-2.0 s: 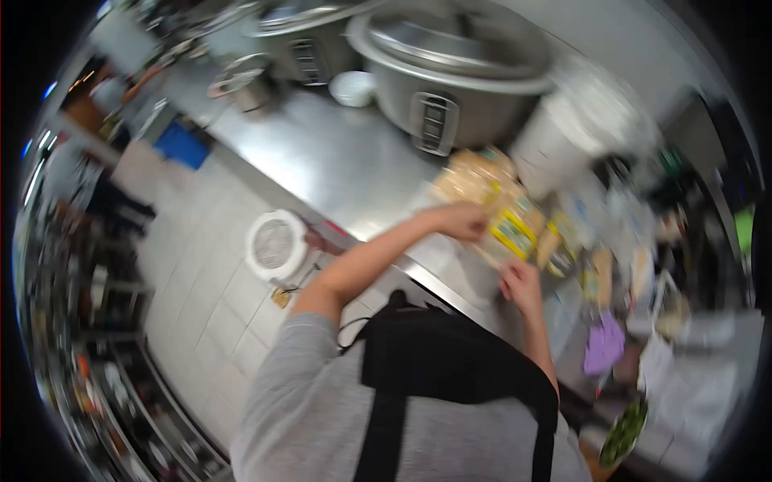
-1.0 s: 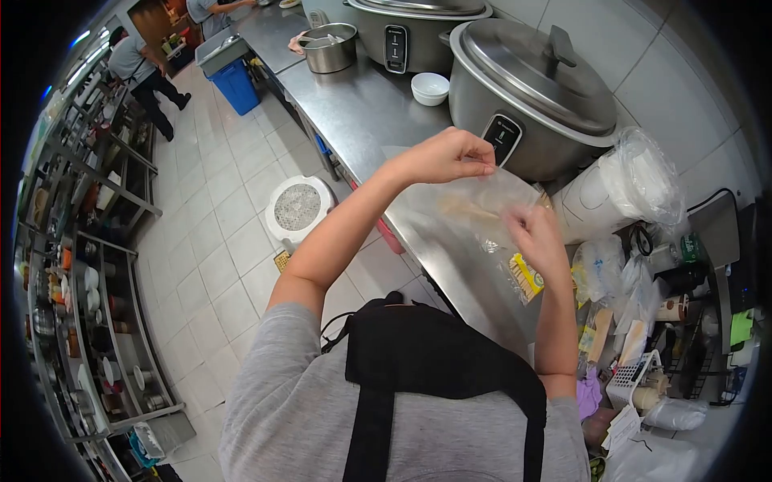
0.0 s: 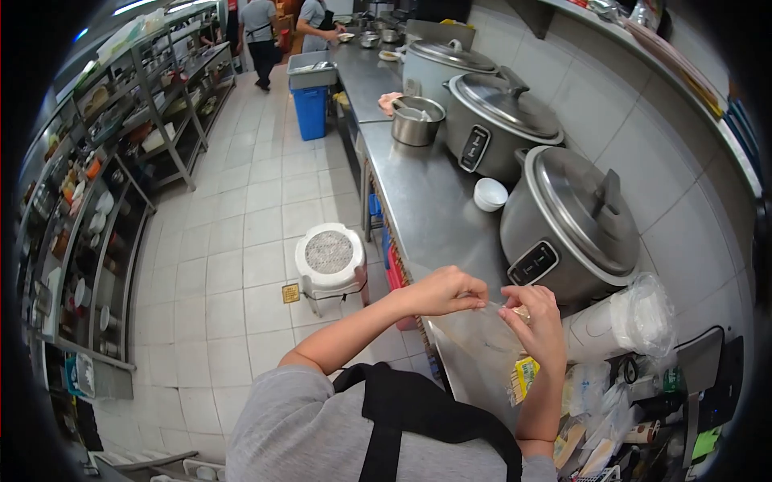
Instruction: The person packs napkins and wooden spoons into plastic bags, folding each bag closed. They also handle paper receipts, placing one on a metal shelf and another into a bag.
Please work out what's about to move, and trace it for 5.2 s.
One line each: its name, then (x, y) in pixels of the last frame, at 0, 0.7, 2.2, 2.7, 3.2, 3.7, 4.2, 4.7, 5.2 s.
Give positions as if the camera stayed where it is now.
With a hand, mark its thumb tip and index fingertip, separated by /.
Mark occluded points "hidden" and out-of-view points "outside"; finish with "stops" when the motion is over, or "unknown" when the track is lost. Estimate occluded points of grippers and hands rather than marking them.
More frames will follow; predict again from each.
clear plastic bag with napkin and wooden cutlery: (480, 340) (454, 311) (484, 289) (487, 289) (487, 286) (487, 286) (486, 273) (456, 274) (448, 271)
left hand: (482, 305)/(478, 303) (442, 275)/(439, 275) (483, 269)/(478, 273) (486, 269)/(480, 273) (484, 268)/(479, 272) (477, 268)/(473, 272) (442, 246)/(442, 245) (412, 268)/(412, 269) (409, 252)/(409, 256)
right hand: (507, 307)/(512, 303) (505, 277)/(504, 254) (513, 276)/(515, 251) (513, 279)/(512, 261) (517, 271)/(518, 262) (531, 276)/(540, 269) (528, 257)/(530, 255) (495, 299)/(496, 300) (491, 286)/(491, 289)

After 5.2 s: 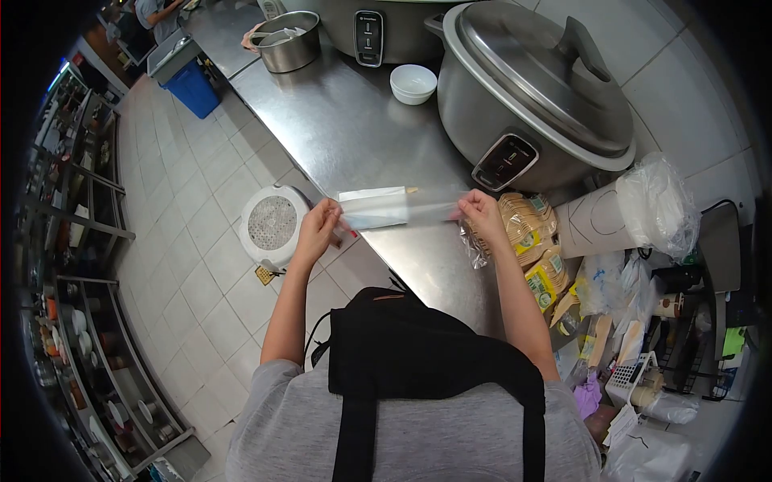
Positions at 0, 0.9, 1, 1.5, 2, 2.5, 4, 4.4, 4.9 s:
clear plastic bag with napkin and wooden cutlery: (396, 208) (399, 208) (402, 206) (405, 239) (420, 255) (428, 262) (440, 290) (507, 318) (546, 342)
left hand: (339, 209)/(341, 213) (379, 226)/(389, 201) (380, 219)/(391, 194) (364, 246)/(369, 236) (394, 280)/(405, 277) (414, 294)/(429, 286) (450, 299)/(452, 289) (500, 310)/(497, 312) (534, 354)/(523, 353)
right hand: (458, 204)/(459, 206) (457, 198)/(461, 203) (454, 202)/(458, 204) (449, 224)/(446, 222) (441, 229)/(435, 217) (456, 296)/(452, 285) (465, 308)/(469, 308) (521, 322)/(513, 316) (555, 339)/(545, 342)

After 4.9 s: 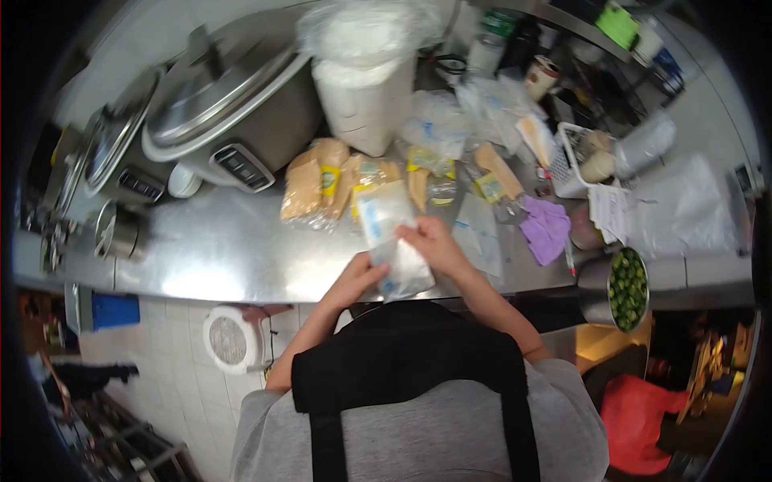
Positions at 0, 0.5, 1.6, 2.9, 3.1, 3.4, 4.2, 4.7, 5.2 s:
clear plastic bag with napkin and wooden cutlery: (394, 239) (366, 225) (358, 229) (336, 256) (341, 254) (342, 254) (512, 116) stops
empty clear plastic bag: (479, 239) (479, 239) (479, 239) (479, 239) (479, 239) (479, 239) (479, 239) (479, 239) (458, 243)
left hand: (384, 261)/(393, 265) (356, 224)/(378, 226) (340, 234)/(355, 230) (303, 269)/(321, 257) (297, 270)/(325, 257) (312, 264)/(326, 257) (329, 255)/(330, 246) (325, 254)/(329, 244) (341, 268)/(351, 263)
right hand: (397, 229)/(395, 239) (568, 63)/(567, 60) (639, 40)/(637, 41) (309, 268)/(305, 217) (323, 245)/(331, 204) (343, 274)/(338, 256) (559, 121)/(569, 111) (538, 235)/(548, 224) (465, 255)/(470, 250)

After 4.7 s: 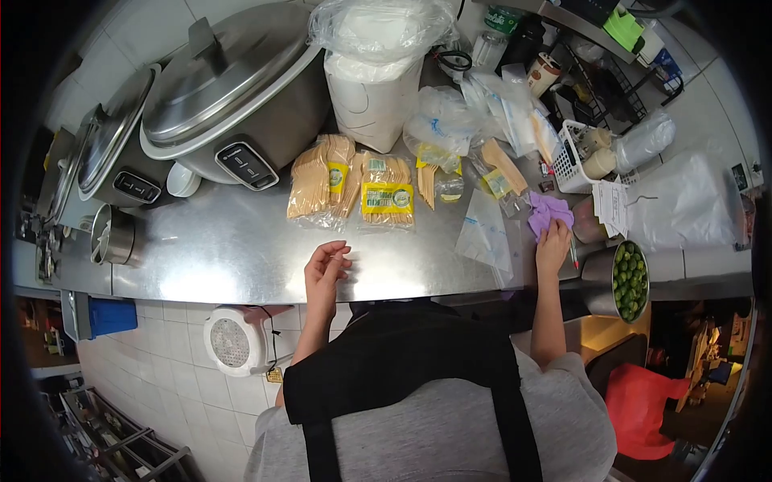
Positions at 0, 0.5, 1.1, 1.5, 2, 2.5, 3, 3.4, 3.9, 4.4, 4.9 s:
empty clear plastic bag: (487, 236) (466, 239) (362, 268) (340, 263) (350, 257) (421, 247) (451, 189) (453, 231) stops
white paper receipt: hidden hidden hidden hidden hidden hidden hidden hidden (553, 168) (628, 273) (610, 313)
white paper receipt: hidden hidden hidden hidden hidden outside outside outside (611, 225) hidden hidden
left hand: (338, 253)/(341, 243) (355, 267)/(364, 261) (338, 250)/(350, 236) (310, 251)/(315, 235) (353, 258)/(344, 246) (409, 215)/(405, 219) (443, 177)/(442, 170) (429, 205)/(426, 183) (552, 189)/(562, 149) (628, 261)/(635, 254) (614, 300)/(617, 294)
right hand: (544, 230)/(553, 219) (476, 251)/(480, 246) (387, 253)/(383, 240) (355, 259)/(355, 264) (346, 266)/(363, 261) (428, 229)/(435, 227) outside unknown

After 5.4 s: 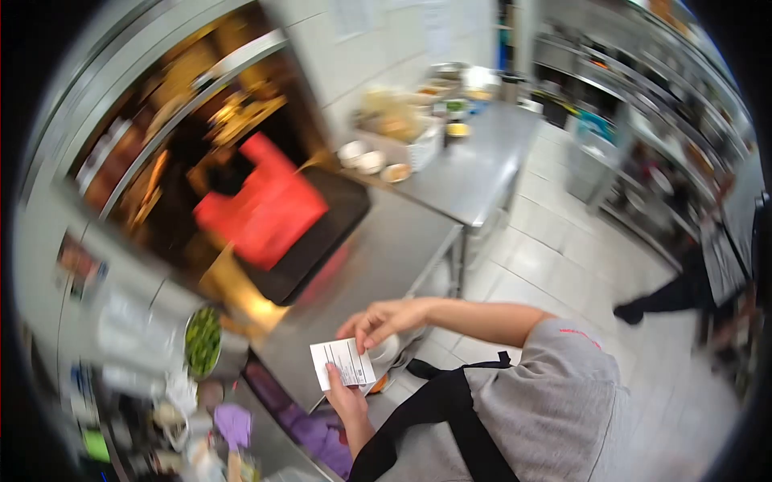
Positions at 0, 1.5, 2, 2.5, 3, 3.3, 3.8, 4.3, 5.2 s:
white paper receipt: (343, 363) (678, 123) (672, 66) (661, 33) (664, 40) (658, 34) (660, 33) hidden hidden
left hand: (325, 365)/(328, 352) (551, 217)/(549, 217) (604, 177)/(600, 179) (581, 171)/(575, 172) (573, 168)/(566, 169) (575, 163)/(568, 164) (578, 165)/(571, 165) (592, 227)/(584, 231) (582, 323)/(578, 332)
right hand: (369, 350)/(363, 353) (688, 139)/(682, 136) (680, 78)/(676, 73) (664, 40)/(660, 35) (667, 44)/(669, 46) (662, 41)/(661, 37) (658, 32)/(661, 31) (619, 56)/(614, 51) (515, 198)/(516, 205)

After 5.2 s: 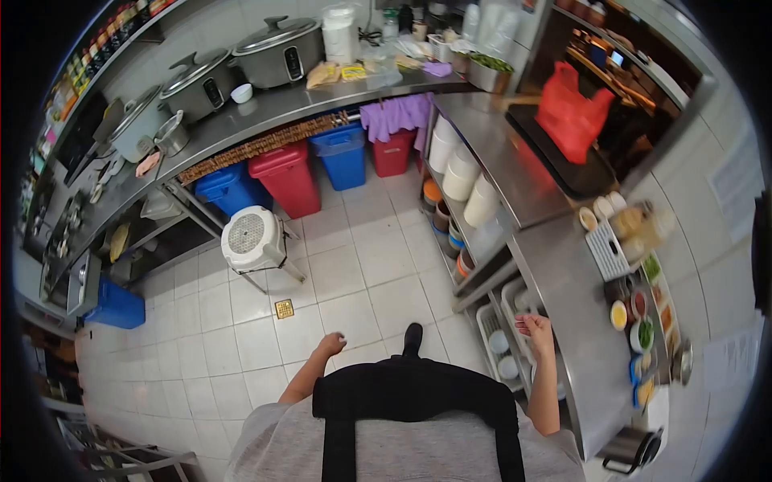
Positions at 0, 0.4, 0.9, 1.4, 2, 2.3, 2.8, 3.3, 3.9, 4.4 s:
empty clear plastic bag: (384, 72) (384, 72) (384, 72) (384, 72) (384, 72) (371, 72) (355, 28) (357, 69) (365, 72) (365, 72)
left hand: (347, 341)/(343, 335) (338, 306)/(335, 307) (323, 213)/(320, 214) (368, 92)/(369, 91) (370, 64)/(370, 64) (369, 59)/(367, 62) (345, 27)/(350, 23) (365, 74)/(369, 68) (354, 67)/(354, 63) (363, 57)/(363, 54)
right hand: (526, 314)/(517, 317) (426, 179)/(423, 177) (401, 112)/(402, 105) (439, 73)/(444, 65) (388, 57)/(388, 55) (379, 58)/(380, 55) (369, 28)/(366, 22) (345, 8)/(343, 7) (341, 12)/(340, 10) (376, 34)/(371, 30)

